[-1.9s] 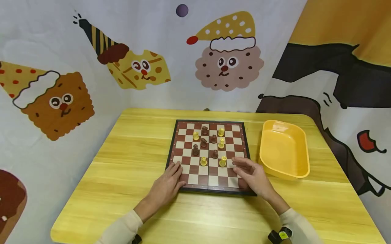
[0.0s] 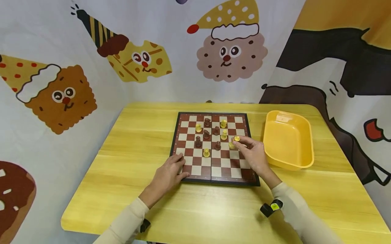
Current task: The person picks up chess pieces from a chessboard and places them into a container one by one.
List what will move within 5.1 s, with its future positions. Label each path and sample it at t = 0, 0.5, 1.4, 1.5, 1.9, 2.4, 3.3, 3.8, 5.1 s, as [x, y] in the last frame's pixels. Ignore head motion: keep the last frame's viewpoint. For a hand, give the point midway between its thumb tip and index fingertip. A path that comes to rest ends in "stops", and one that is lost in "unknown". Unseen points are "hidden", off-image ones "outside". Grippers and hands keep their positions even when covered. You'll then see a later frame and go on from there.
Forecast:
tall gold chess piece: [234, 143] [250, 139] [280, 135] [280, 135] [281, 139] [267, 138] stops
right hand: [235, 140] [251, 137] [283, 131] [284, 131] [287, 130] [274, 128] [249, 136] [235, 138] [215, 144]

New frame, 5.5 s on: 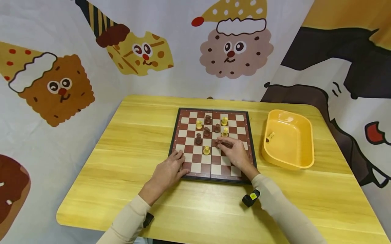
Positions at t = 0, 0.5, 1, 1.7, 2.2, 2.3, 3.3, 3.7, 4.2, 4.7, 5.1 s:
dark brown chess pawn: [219, 143] [224, 141] [231, 141] [248, 141] [269, 140] stops
right hand: [218, 143] [226, 137] [233, 138] [251, 138] [273, 136] [275, 136] [286, 133] [278, 131] [261, 130] [241, 131] [229, 131]

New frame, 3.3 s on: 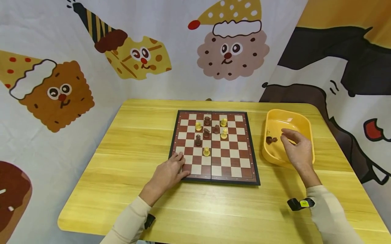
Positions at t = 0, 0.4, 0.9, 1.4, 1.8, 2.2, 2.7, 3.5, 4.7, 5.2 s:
tall gold chess piece: [224, 134] [224, 134] [224, 134] [224, 134] [224, 134] [224, 134] [224, 134] [228, 131] [258, 134] [271, 134]
right hand: [284, 133] [276, 131] [260, 129] [240, 131] [228, 132] [224, 131] [225, 131] [228, 128] [259, 131] [272, 132]

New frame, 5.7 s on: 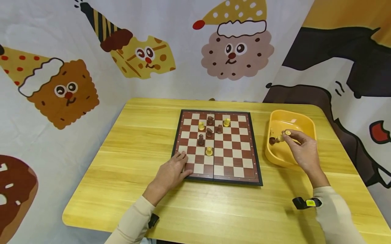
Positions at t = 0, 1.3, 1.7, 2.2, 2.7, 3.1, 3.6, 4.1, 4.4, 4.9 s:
gold chess pawn: [209, 151] [209, 151] [209, 151] [209, 151] [209, 151] [208, 151] [208, 151] [217, 141] [227, 140] [238, 140]
right hand: [285, 134] [269, 128] [245, 137] [224, 144] [211, 148] [207, 150] [207, 149] [216, 139] [226, 139] [238, 138]

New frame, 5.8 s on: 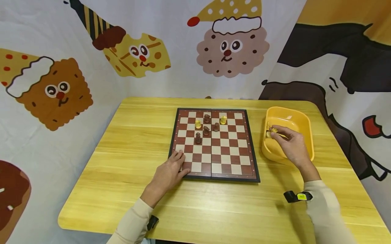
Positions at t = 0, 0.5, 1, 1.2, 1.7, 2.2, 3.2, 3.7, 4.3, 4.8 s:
gold chess pawn: [271, 133] [282, 134] [280, 144] stops
right hand: [272, 130] [285, 131] [286, 128] [283, 130] [265, 133] [245, 129] [227, 116] [225, 117] [225, 118] [230, 112]

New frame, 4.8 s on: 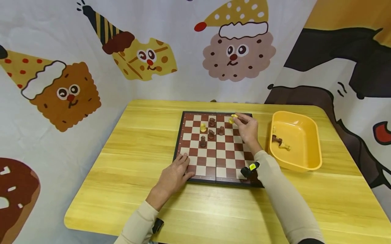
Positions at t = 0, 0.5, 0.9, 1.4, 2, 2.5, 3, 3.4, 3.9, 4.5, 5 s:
gold chess piece: [232, 119] [235, 120] [237, 122] [245, 124] [250, 127] [263, 128] [284, 132] [282, 133] [286, 130] [291, 128] [291, 128]
right hand: [235, 115] [239, 117] [240, 117] [248, 119] [254, 123] [268, 124] [289, 128] [292, 127] [286, 127] [263, 128] [236, 133]

